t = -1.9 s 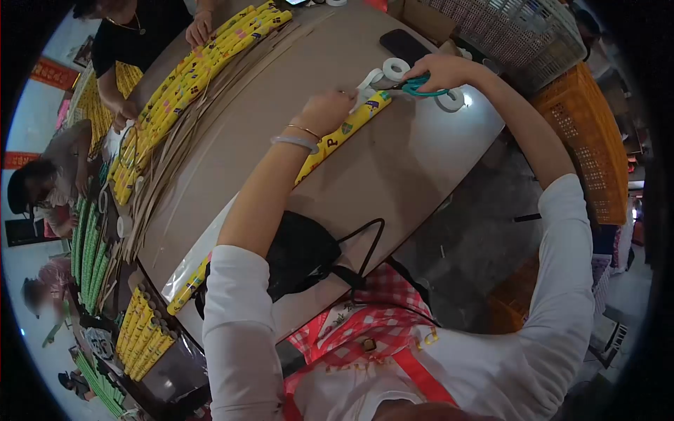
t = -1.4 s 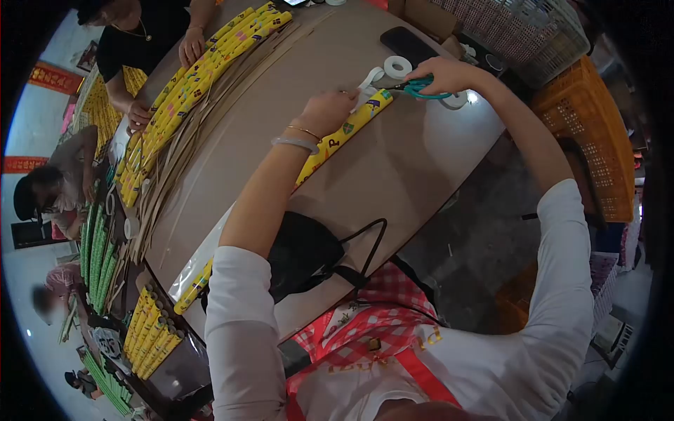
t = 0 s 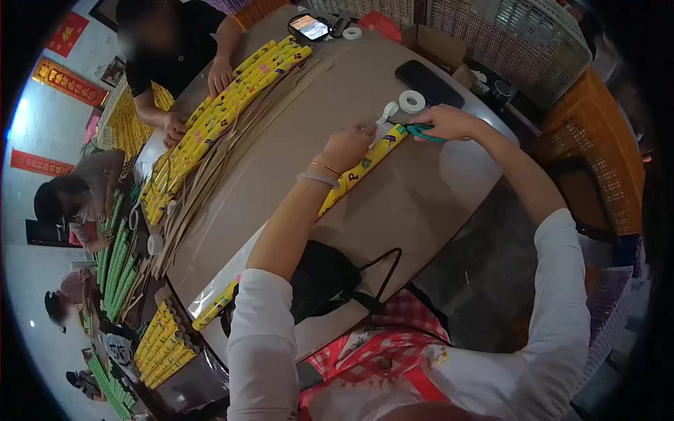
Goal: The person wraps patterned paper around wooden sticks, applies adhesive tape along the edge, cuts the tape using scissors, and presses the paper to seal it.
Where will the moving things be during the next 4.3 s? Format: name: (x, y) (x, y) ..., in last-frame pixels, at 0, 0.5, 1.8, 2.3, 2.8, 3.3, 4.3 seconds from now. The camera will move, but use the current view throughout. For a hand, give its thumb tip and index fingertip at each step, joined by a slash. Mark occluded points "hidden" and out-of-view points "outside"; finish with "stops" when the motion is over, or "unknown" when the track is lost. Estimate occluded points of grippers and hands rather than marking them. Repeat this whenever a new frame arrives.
tube wrapped in yellow patterned paper: (327, 200) (319, 208) (305, 216) (275, 236) (262, 250) (272, 227) (240, 271)
left hand: (365, 146)/(375, 129) (364, 143)/(377, 129) (283, 179)/(284, 161) (204, 315)/(196, 303) (210, 312)/(201, 300) (211, 311)/(205, 304) (179, 314)/(173, 309)
right hand: (417, 141)/(412, 127) (424, 139)/(414, 122) (410, 195)/(411, 188) (399, 190)/(396, 178) (353, 188)/(337, 168) (343, 173)/(331, 157) (238, 249)/(234, 239)

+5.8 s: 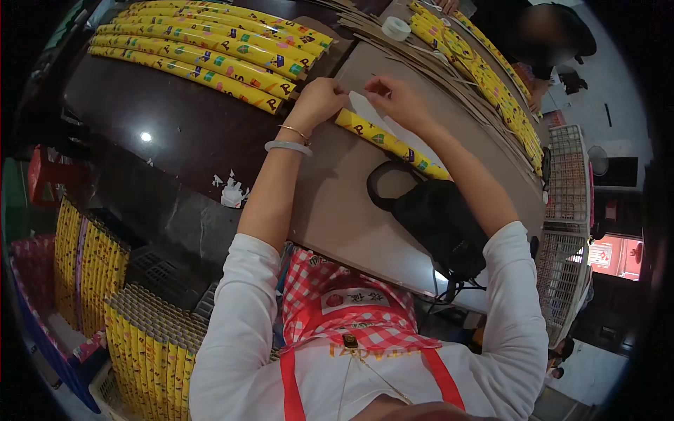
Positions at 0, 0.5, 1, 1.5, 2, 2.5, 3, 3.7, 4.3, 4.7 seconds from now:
tube wrapped in yellow patterned paper: (434, 171) (455, 186) (451, 180) (452, 184) (447, 181) (425, 166) (447, 184) stops
right hand: (370, 96)/(368, 88) (351, 101)/(362, 98) (349, 103)/(360, 105) (350, 102)/(358, 102) (350, 103)/(358, 101) (356, 97)/(359, 97) (353, 99)/(358, 97) stops

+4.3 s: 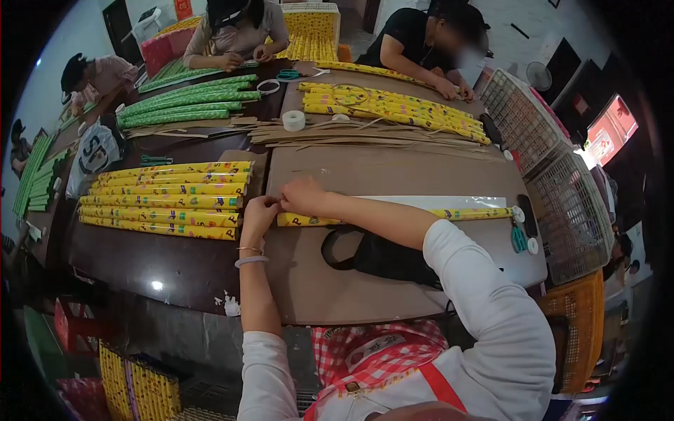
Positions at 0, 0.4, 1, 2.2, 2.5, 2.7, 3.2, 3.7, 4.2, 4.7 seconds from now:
tube wrapped in yellow patterned paper: (398, 214) (400, 214) (356, 220) (356, 211) (348, 215) (348, 214) (351, 215) (400, 212) (407, 211) (415, 212)
white tape backing strip: hidden hidden hidden hidden hidden hidden hidden (359, 193) (479, 200) hidden
right hand: (283, 204)/(289, 201) (283, 204)/(286, 200) (284, 201)/(290, 197) (294, 195)/(305, 191) (279, 199)/(296, 197) (282, 198)/(298, 195) (283, 197)/(292, 194) (378, 191)/(382, 190) (526, 203)/(529, 204) (526, 212)/(529, 201)

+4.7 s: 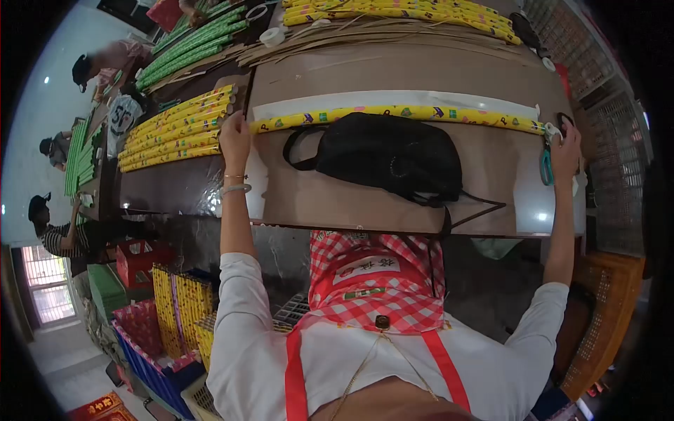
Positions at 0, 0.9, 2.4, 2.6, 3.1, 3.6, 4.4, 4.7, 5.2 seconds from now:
tube wrapped in yellow patterned paper: (403, 111) (412, 106) (419, 113) stops
long brown paper strip: hidden hidden hidden hidden hidden (376, 34) (616, 283) (551, 357) (527, 324)
left hand: (244, 118)/(242, 110) (282, 123)/(287, 112) (278, 46)/(275, 43) (283, 49)/(283, 45) (281, 50)/(283, 48) (277, 40)/(282, 49) (438, 289)/(469, 235) (457, 308)/(482, 300) (409, 238)/(414, 226)
right hand: (560, 132)/(564, 119) (490, 123)/(487, 110) (526, 198)/(527, 190) (525, 197)/(526, 188) (529, 196)/(530, 187) (523, 171)/(524, 162) (537, 318)/(545, 322) (545, 392)/(556, 386) (547, 351)/(556, 341)

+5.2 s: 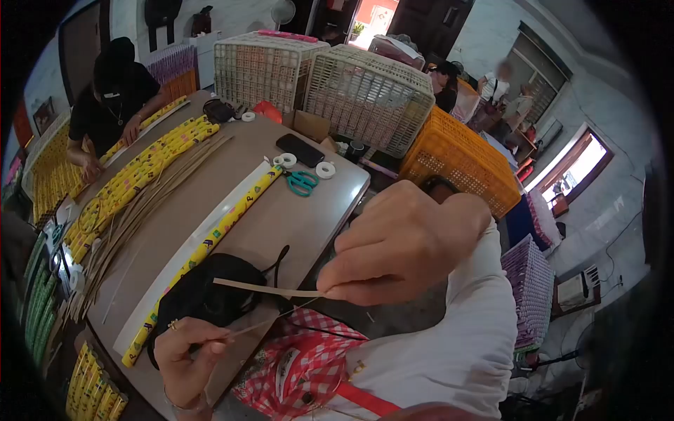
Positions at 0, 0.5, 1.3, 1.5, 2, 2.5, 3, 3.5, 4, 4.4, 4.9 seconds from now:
long brown paper strip: (324, 295) (315, 293) (203, 278) (181, 283) (151, 287) stops
left hand: (223, 341)/(220, 334) (219, 341)/(218, 334) (150, 363)/(150, 360) (135, 361)/(134, 359) (113, 349)/(109, 351) (118, 350)/(114, 352) stops
right hand: (341, 289)/(335, 280) (330, 286)/(320, 277) (214, 270)/(219, 270) (186, 275)/(193, 278) (153, 281)/(153, 284) stops

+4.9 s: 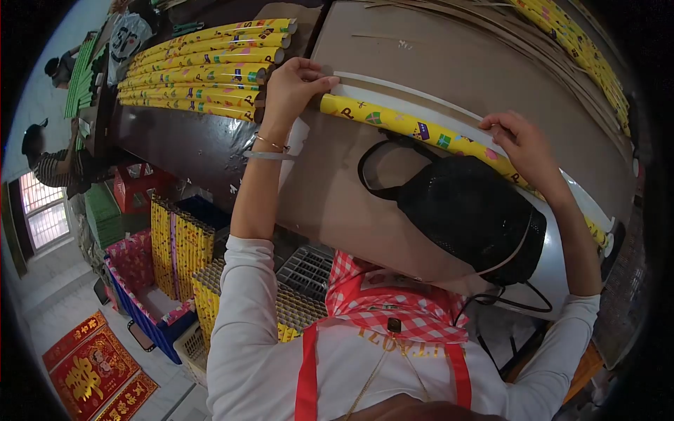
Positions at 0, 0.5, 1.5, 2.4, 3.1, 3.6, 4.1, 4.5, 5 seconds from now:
long brown paper strip: (479, 124) (477, 123) (508, 140) (526, 152) (524, 151) (520, 151) (489, 240) (465, 118) (517, 151)
right hand: (498, 132)/(487, 127) (497, 130)/(485, 126) (523, 149)/(512, 146) (529, 154)/(531, 152) (527, 150)/(539, 152) (526, 148)/(530, 145) (407, 94)/(380, 93) (493, 129)/(466, 124) (541, 158)/(517, 153)

